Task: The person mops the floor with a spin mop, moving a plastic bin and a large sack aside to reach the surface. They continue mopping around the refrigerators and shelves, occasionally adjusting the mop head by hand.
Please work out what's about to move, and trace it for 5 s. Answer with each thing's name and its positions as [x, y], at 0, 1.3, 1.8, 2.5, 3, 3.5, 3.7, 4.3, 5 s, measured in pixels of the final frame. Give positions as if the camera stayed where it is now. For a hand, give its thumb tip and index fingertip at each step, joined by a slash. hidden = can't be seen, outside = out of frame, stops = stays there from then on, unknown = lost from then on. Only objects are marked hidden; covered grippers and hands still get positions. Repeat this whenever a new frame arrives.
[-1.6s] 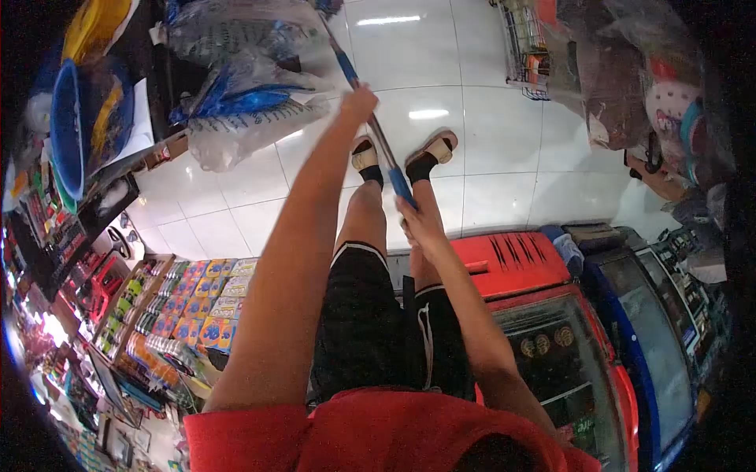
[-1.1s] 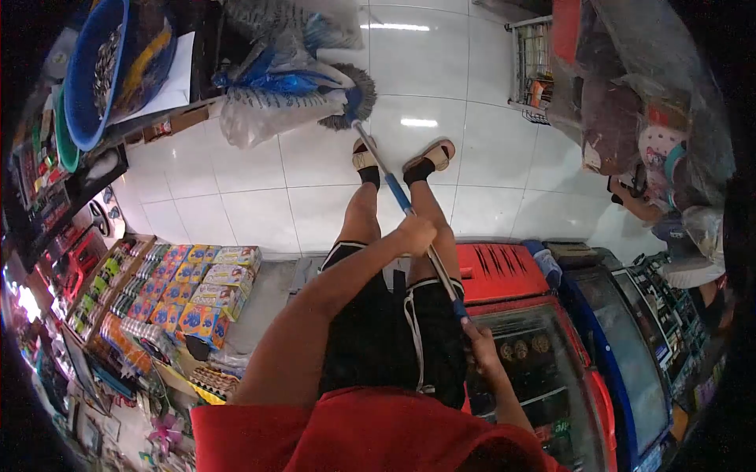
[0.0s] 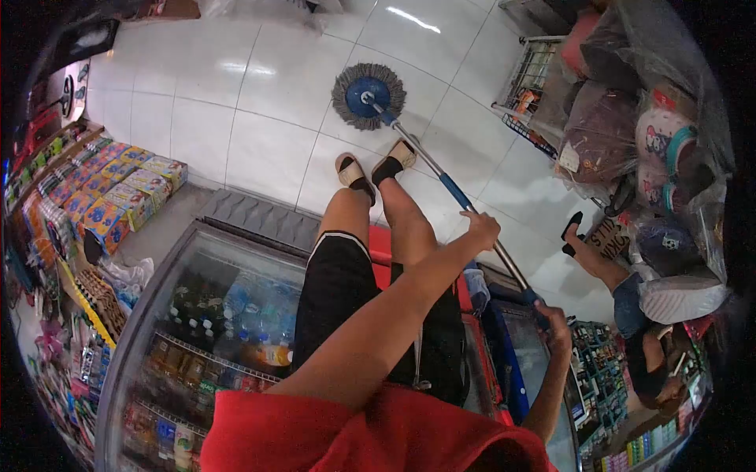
spin mop with blue head and metal handle: [454, 191] [315, 166] [282, 170] [295, 208] [292, 247] [371, 277] [332, 263] [363, 251] [402, 268]
left hand: [488, 244]/[485, 234] [369, 184]/[366, 184] [322, 172]/[318, 169] [337, 194]/[331, 189] [343, 242]/[342, 238] [433, 280]/[432, 278] [386, 263]/[385, 261] [404, 241]/[399, 239] [442, 257]/[439, 254]
right hand: [541, 302]/[538, 312] [441, 229]/[453, 246] [399, 219]/[405, 213] [388, 247]/[384, 222] [376, 283]/[368, 262] [464, 338]/[464, 313] [425, 320]/[425, 297] [454, 281]/[447, 268] [487, 293]/[484, 288]

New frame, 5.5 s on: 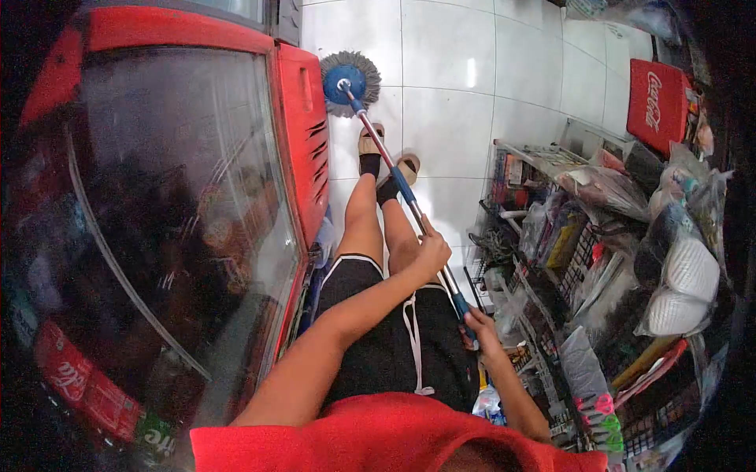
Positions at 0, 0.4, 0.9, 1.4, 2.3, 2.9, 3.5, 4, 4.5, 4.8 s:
spin mop with blue head and metal handle: [402, 185] [352, 97] [410, 174] [358, 105] [350, 83] [406, 134] [407, 87] [448, 145] [462, 56] [467, 227]
left hand: [435, 250]/[432, 245] [386, 154]/[383, 155] [449, 238]/[445, 233] [389, 159]/[389, 158] [377, 141]/[376, 137] [434, 206]/[434, 206] [424, 152]/[428, 147] [466, 219]/[465, 219] [459, 102]/[457, 98] [468, 294]/[464, 296]
right hand: [467, 315]/[462, 306] [419, 214]/[414, 208] [484, 302]/[480, 302] [423, 227]/[419, 221] [412, 204]/[405, 201] [471, 274]/[466, 281] [459, 221]/[450, 223] [502, 282]/[486, 294] [484, 173]/[475, 178] [479, 355]/[479, 359]

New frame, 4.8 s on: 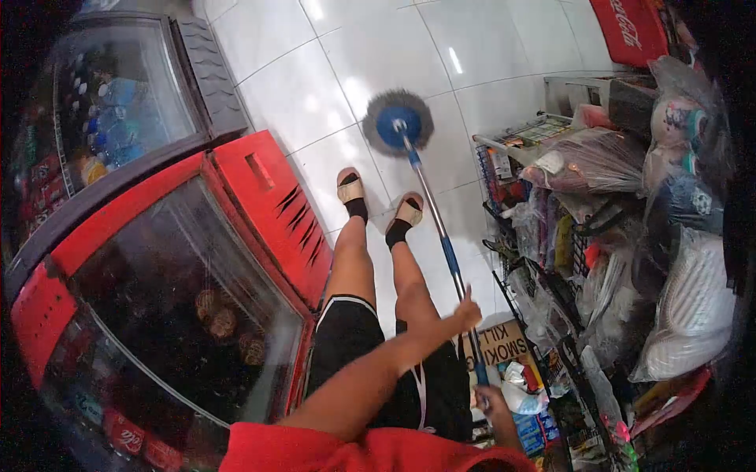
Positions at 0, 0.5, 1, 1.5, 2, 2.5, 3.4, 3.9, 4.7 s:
spin mop with blue head and metal handle: [449, 254] [418, 79] [455, 211] [475, 240] [476, 235] [426, 226] [472, 320] [472, 324] [483, 334]
left hand: [470, 320]/[467, 323] [437, 127]/[440, 117] [463, 268]/[460, 265] [477, 293]/[474, 294] [480, 279]/[487, 272] [445, 270]/[444, 270] [468, 355]/[466, 355] [468, 350]/[467, 350] [470, 357]/[470, 357]
right hand: [478, 387]/[481, 390] [456, 226]/[452, 225] [470, 351]/[468, 354] [474, 372]/[472, 371] [471, 365]/[472, 364] [463, 347]/[467, 341] [454, 412]/[456, 410] [455, 399]/[458, 399] [454, 402]/[455, 401]

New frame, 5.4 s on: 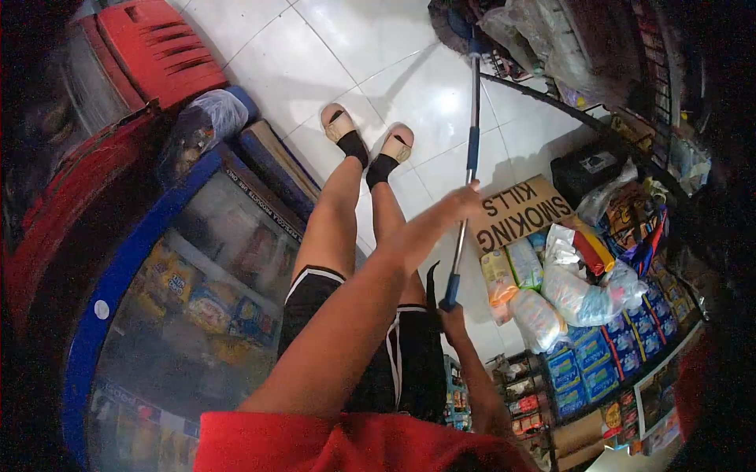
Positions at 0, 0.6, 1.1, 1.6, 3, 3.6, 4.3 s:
spin mop with blue head and metal handle: [472, 150] [443, 212] outside [425, 157] [374, 86] [159, 15] [264, 77]
blue plastic bin with bag liner: [204, 133] [204, 133] [204, 133] [204, 133] [221, 110] [252, 132] [266, 164]
left hand: [469, 217]/[465, 219] [457, 278]/[459, 275] [302, 13]/[303, 9] [458, 202]/[466, 187] [249, 114]/[250, 102] [304, 168]/[304, 159] [323, 212]/[322, 201]
right hand: [438, 313]/[441, 316] [473, 357]/[476, 354] [334, 105]/[352, 102] [505, 321]/[515, 328] [471, 175]/[472, 148] [209, 10]/[222, 0] [401, 35]/[356, 19]

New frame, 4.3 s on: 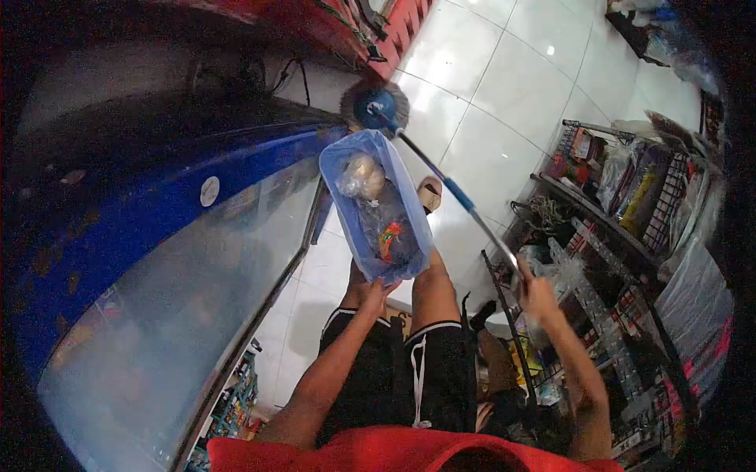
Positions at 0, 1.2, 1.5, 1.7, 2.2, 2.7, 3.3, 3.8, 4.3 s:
spin mop with blue head and metal handle: [458, 195] [401, 147] [352, 123] [391, 136] [358, 117] [364, 122] [415, 139] [362, 118] [496, 167]
right hand: [523, 287]/[521, 259] [486, 210]/[481, 191] [421, 162]/[420, 149] [477, 191]/[473, 174] [431, 153]/[429, 141] [445, 160]/[443, 149] [510, 193]/[507, 176] [438, 156]/[438, 145] [581, 231]/[575, 208]

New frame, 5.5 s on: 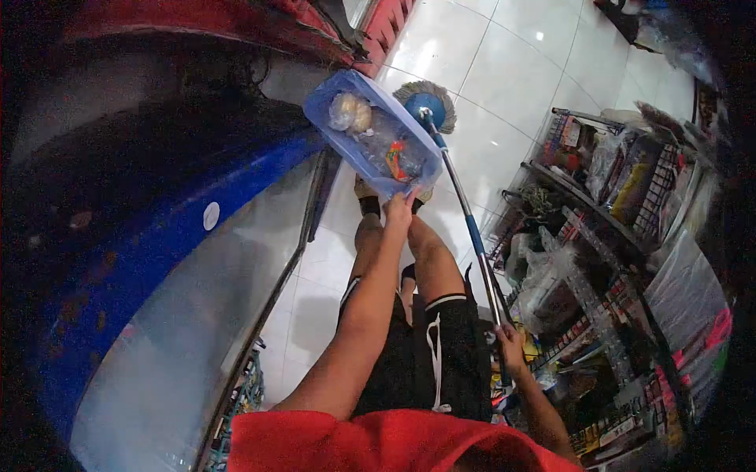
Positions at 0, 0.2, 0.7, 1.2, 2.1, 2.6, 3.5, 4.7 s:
spin mop with blue head and metal handle: [475, 235] [476, 247] [477, 254] [475, 257] [470, 95] [437, 178] [415, 176] [356, 336]
blue plastic bin with bag liner: [372, 133] [376, 129] [385, 105] [334, 90] [318, 96] [326, 114] stops
left hand: [402, 192]/[402, 185] [405, 184]/[410, 175] [429, 125]/[417, 143] [362, 109]/[352, 127] [348, 111]/[346, 112] [372, 200]/[381, 197] [344, 304]/[346, 295] [344, 352]/[359, 345]
right hand: [498, 329]/[497, 333] [493, 339]/[493, 338] [491, 346]/[495, 344] [486, 347]/[487, 344] [472, 106]/[470, 103] [425, 280]/[432, 267] [401, 236]/[410, 219] [355, 394]/[363, 382]

